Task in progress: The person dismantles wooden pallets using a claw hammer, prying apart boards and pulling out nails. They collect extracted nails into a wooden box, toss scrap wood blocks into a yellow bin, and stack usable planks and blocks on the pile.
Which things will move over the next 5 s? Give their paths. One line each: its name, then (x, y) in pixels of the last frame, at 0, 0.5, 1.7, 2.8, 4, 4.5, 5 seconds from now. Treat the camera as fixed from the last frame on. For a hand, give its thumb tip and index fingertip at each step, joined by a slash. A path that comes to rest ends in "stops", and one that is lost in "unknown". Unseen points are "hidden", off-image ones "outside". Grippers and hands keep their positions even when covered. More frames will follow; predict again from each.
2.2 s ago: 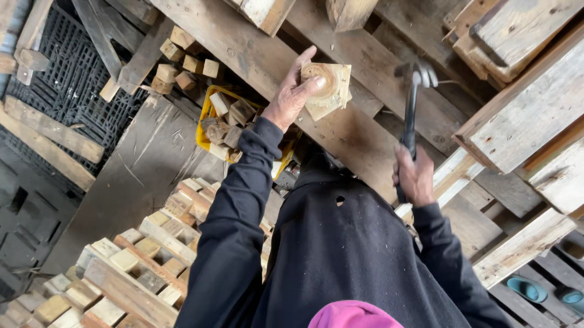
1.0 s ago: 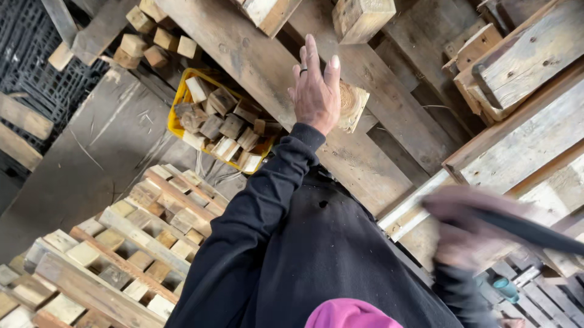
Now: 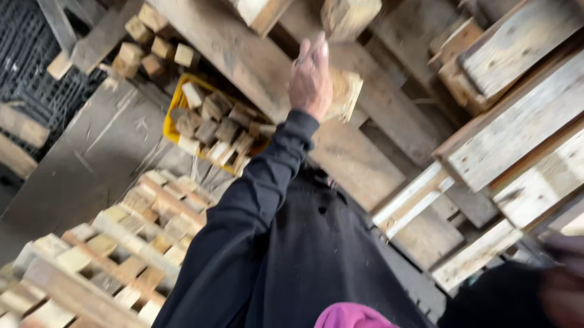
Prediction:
claw hammer: (560, 172) (547, 134) (430, 120) (380, 140) (403, 150) (363, 153) (356, 160)
pale wooden block with nails: (339, 92) (344, 87) (351, 86) (289, 80) (321, 112) (322, 114) (319, 110)
left hand: (324, 52)/(319, 32) (331, 43)/(326, 27) (334, 50)/(338, 59) (297, 107)/(262, 65) (298, 121)/(310, 95) (306, 121)/(312, 97) (304, 118)/(311, 94)
right hand: (534, 259)/(539, 242) (464, 212)/(469, 197) (401, 178)/(403, 176) (364, 173)/(365, 184) (387, 181)/(381, 185) (350, 175)/(352, 180) (349, 193)/(355, 189)

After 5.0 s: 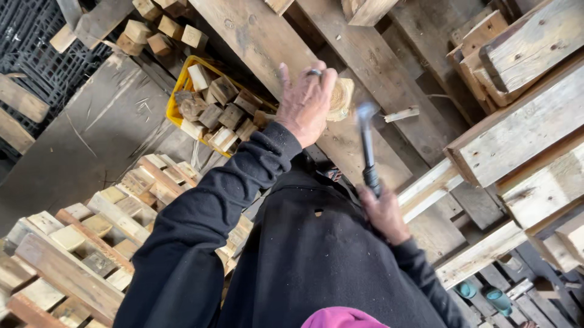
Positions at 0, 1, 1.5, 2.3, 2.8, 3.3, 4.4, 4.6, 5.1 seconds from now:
claw hammer: (369, 153) (375, 157) (382, 158) (382, 153) (387, 137) (390, 151) (397, 144) (428, 139) (401, 155)
pale wooden block with nails: (336, 97) (334, 94) (325, 99) (329, 99) (336, 96) (347, 90) (360, 90) (352, 95) (315, 70)
left hand: (319, 104)/(329, 79) (321, 105)/(327, 67) (335, 122)/(310, 75) (338, 132)/(312, 84) (339, 124)/(313, 83) (342, 124)/(315, 78) (359, 124)/(330, 70) (355, 133)/(328, 74) (286, 62)/(326, 68)
right hand: (359, 186)/(365, 182) (367, 189)/(374, 196) (382, 191)/(382, 193) (402, 180)/(391, 182) (405, 160)/(400, 173) (394, 179)/(393, 189) (419, 170)/(408, 183) (427, 182)/(411, 195) (392, 181)/(384, 193)

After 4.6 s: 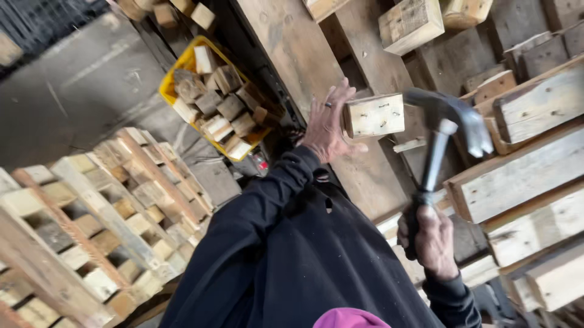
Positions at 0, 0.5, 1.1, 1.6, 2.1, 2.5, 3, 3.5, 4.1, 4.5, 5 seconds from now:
claw hammer: (433, 169) (397, 178) (389, 185) (387, 186) (389, 186) (396, 189) (525, 306) (525, 297) (398, 171) (387, 183) (399, 177)
pale wooden block with nails: (374, 116) (342, 84) (379, 8) stops
pale wooden block with orange end grain: hidden (368, 120) (368, 120) (365, 131) (349, 140) (355, 155) (358, 136) stops
left hand: (365, 150)/(354, 92) (320, 72)/(353, 86) (392, 64)/(374, 14) (345, 105)/(369, 129) (338, 123)/(348, 134) (346, 175)/(328, 123) (353, 158)/(340, 123) (351, 160)/(339, 125) (351, 156)/(337, 122) (354, 155)/(339, 120) (324, 112)/(348, 147)
right hand: (427, 206)/(407, 215) (385, 200)/(374, 210) (376, 203)/(368, 213) (374, 205)/(367, 215) (374, 203)/(370, 210) (381, 210)/(377, 214) outside/(481, 307) (488, 285)/(474, 244) (392, 207)/(386, 208) (387, 206)/(382, 206) (391, 195)/(388, 202)

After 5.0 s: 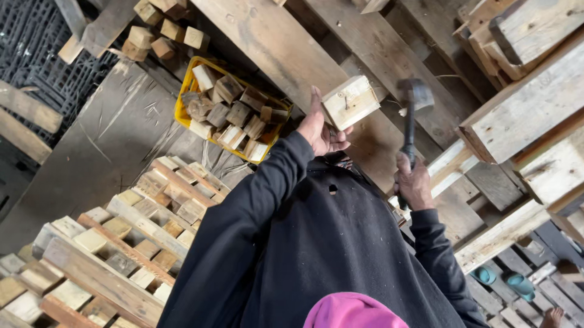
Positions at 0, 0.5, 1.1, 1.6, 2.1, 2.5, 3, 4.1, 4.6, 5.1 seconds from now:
claw hammer: (410, 132) (511, 199) (414, 160) (383, 130) (427, 26) (412, 54) stops
pale wooden block with orange end grain: (350, 102) (345, 101) (347, 100) (342, 103) (349, 76) (349, 76) (349, 76) (349, 76) (349, 76) (339, 83)
weathered grey-brown wooden block: (370, 5) (370, 5) (370, 5) (370, 5) (370, 5) outside (381, 159) (370, 191) (379, 190) (385, 194)
left hand: (312, 87)/(348, 115) (349, 133)/(313, 93) (349, 128)/(323, 94) (334, 126)/(322, 86) (311, 60)/(341, 22) (386, 22)/outside (353, 170)/(395, 133) (350, 204)/(393, 185) (367, 129)/(384, 86) (320, 101)/(346, 60)
right hand: (404, 153)/(405, 162) (442, 192)/(431, 173) (390, 180)/(391, 182) (383, 160)/(383, 168) (383, 103)/(393, 91) (382, 133)/(385, 109) (340, 195)/(340, 185) (365, 223)/(365, 226) (412, 229)/(413, 225) (375, 175)/(382, 168)

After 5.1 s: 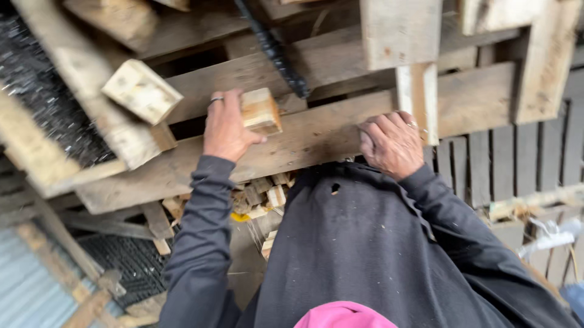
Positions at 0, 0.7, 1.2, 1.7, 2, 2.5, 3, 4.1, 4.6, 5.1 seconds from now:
pale wooden block with nails: (142, 91) (142, 91) (142, 91) (142, 91) (142, 91) (159, 66) (317, 136) (269, 149) (284, 172) (284, 172)
pale wooden block with orange end grain: (258, 111) (408, 147) (499, 114) (510, 109) stops
weathered grey-brown wooden block: (394, 133) (389, 135) (385, 137) (385, 137) (385, 137) (377, 124) (378, 134) (378, 132) (396, 149) (387, 140)
left hand: (264, 140)/(239, 96) (392, 171)/(400, 122) (467, 131)/(495, 91) (465, 142)/(500, 116) (227, 116)/(167, 121) (191, 75)/(140, 66) (339, 158)/(281, 129) (268, 165)/(257, 134) (325, 194)/(304, 164) (376, 151)/(359, 116)
right hand: (364, 138)/(363, 127) (412, 174)/(448, 143) (475, 158)/(501, 136) (471, 164)/(476, 152) (387, 146)/(387, 131) (374, 125)/(379, 115) (376, 132)/(378, 110) (391, 146)/(374, 118) (440, 323)/(424, 318) outside

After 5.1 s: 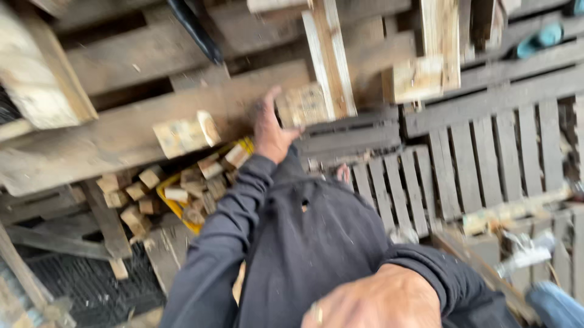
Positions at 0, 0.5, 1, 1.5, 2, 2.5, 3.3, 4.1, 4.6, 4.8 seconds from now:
weathered grey-brown wooden block: (302, 106) (296, 86) (296, 86) hidden hidden hidden hidden hidden hidden hidden
long pale wooden plank: hidden outside outside (311, 84) (306, 89) (304, 85) (300, 107) (301, 110) (307, 76) (307, 76)
left hand: (304, 127)/(277, 87) outside unknown
right hand: outside outside outside (493, 65)/(487, 58) (437, 50)/(431, 47) (441, 55)/(436, 46) (410, 108)/(428, 70) (406, 102)/(417, 67) (399, 103)/(407, 93) (327, 133)/(326, 126)

